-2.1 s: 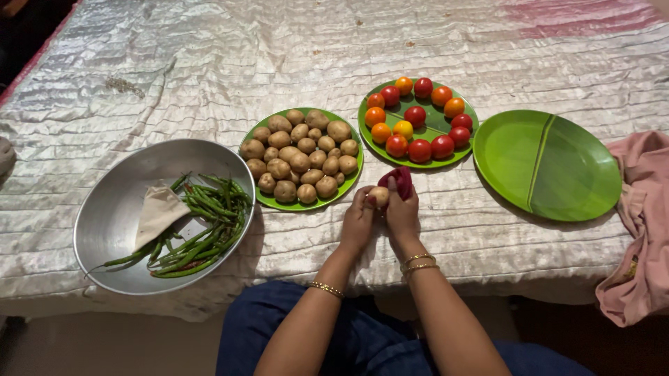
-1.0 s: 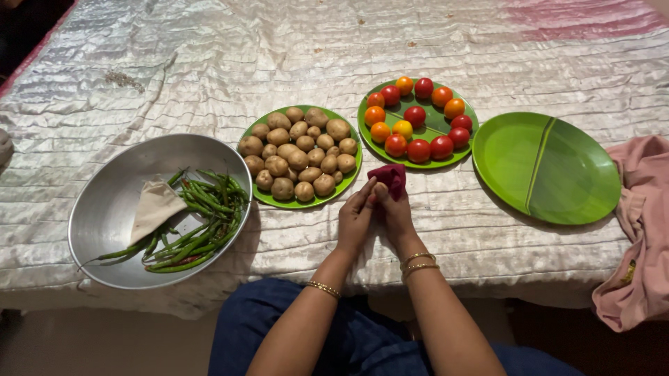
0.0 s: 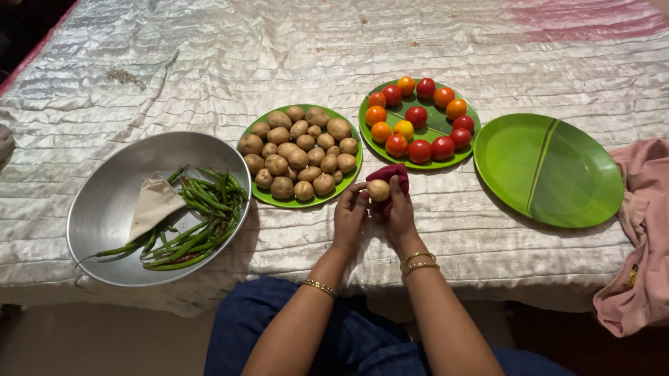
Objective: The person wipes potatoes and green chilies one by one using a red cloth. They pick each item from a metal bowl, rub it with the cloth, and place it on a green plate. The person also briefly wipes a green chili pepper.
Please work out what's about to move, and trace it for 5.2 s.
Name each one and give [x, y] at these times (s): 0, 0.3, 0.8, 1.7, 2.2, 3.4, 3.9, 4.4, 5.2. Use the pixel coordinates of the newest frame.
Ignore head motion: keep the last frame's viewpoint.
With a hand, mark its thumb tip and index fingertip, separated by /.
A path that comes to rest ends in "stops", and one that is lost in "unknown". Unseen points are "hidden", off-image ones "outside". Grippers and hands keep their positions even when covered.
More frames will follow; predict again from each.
right hand: [396, 178]/[380, 182] [392, 179]/[380, 183] [385, 181]/[377, 184] [374, 191]/[370, 191] [383, 182]/[373, 184] [381, 180]/[375, 180] [376, 184]/[376, 179] stops

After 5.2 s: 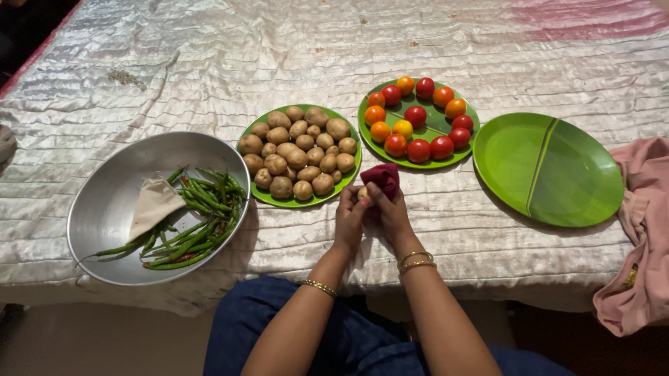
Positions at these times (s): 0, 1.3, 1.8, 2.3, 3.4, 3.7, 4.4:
small potato: [365, 194] [371, 197] [366, 195] [366, 197] [359, 191] [311, 122] hidden
dark red cloth: [383, 179] [384, 180] [375, 182] [381, 182] [380, 192] [364, 216] [366, 216]
left hand: [366, 199]/[365, 192] [363, 194]/[363, 193] [354, 190]/[362, 193] [361, 193]/[361, 189] [368, 194]/[356, 177] [318, 132]/[308, 112] [308, 142]/[291, 114]
right hand: [372, 185]/[369, 183] [382, 178]/[372, 186] [362, 193]/[366, 179] [374, 184]/[374, 181] [369, 194]/[372, 193] [355, 221]/[365, 211] [355, 222]/[366, 211]

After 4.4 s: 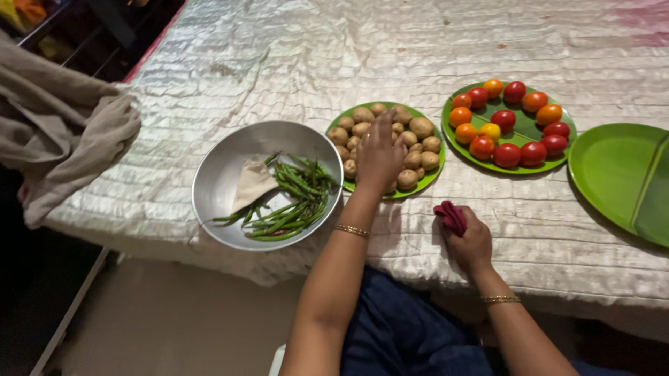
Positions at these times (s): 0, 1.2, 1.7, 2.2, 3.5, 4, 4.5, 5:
dark red cloth: [451, 217] [467, 217] [456, 218] [463, 215] [510, 218] [535, 212] [571, 207] [466, 209]
green chili: hidden hidden [305, 172] [295, 154] [520, 219] [504, 224] [513, 213] [435, 223]
left hand: [401, 140]/[389, 111] [309, 194]/[290, 188] [294, 188]/[285, 177] [284, 186]/[276, 180] [477, 238]/[466, 228] [471, 235]/[460, 229] [464, 226]/[453, 221] [451, 225]/[444, 219]
right hand: [440, 222]/[451, 212] [454, 227]/[457, 213] [450, 229]/[443, 219] [456, 226]/[449, 217] [502, 221]/[497, 222] [522, 215]/[525, 206] [557, 200]/[565, 193] [460, 222]/[461, 204]

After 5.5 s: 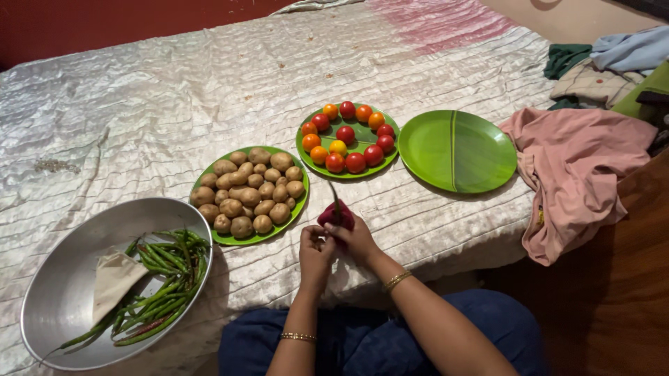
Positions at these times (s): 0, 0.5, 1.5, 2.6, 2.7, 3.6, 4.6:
dark red cloth: [336, 217] [346, 212] [325, 234] [316, 229] [318, 226] [337, 213] [356, 194]
green chili: [337, 209] [338, 223] [325, 214] [284, 223] [314, 224] [334, 239] [356, 184]
left hand: [333, 235]/[326, 233] [315, 239]/[305, 228] [299, 238]/[293, 237] [300, 245]/[296, 235] [314, 249]/[309, 237] [331, 266]/[330, 267] [319, 240]/[317, 231]
right hand: [330, 226]/[328, 217] [336, 214]/[337, 212] [322, 249]/[303, 223] [314, 238]/[315, 216] [308, 242]/[310, 222] [331, 212]/[329, 216] [350, 194]/[351, 193]

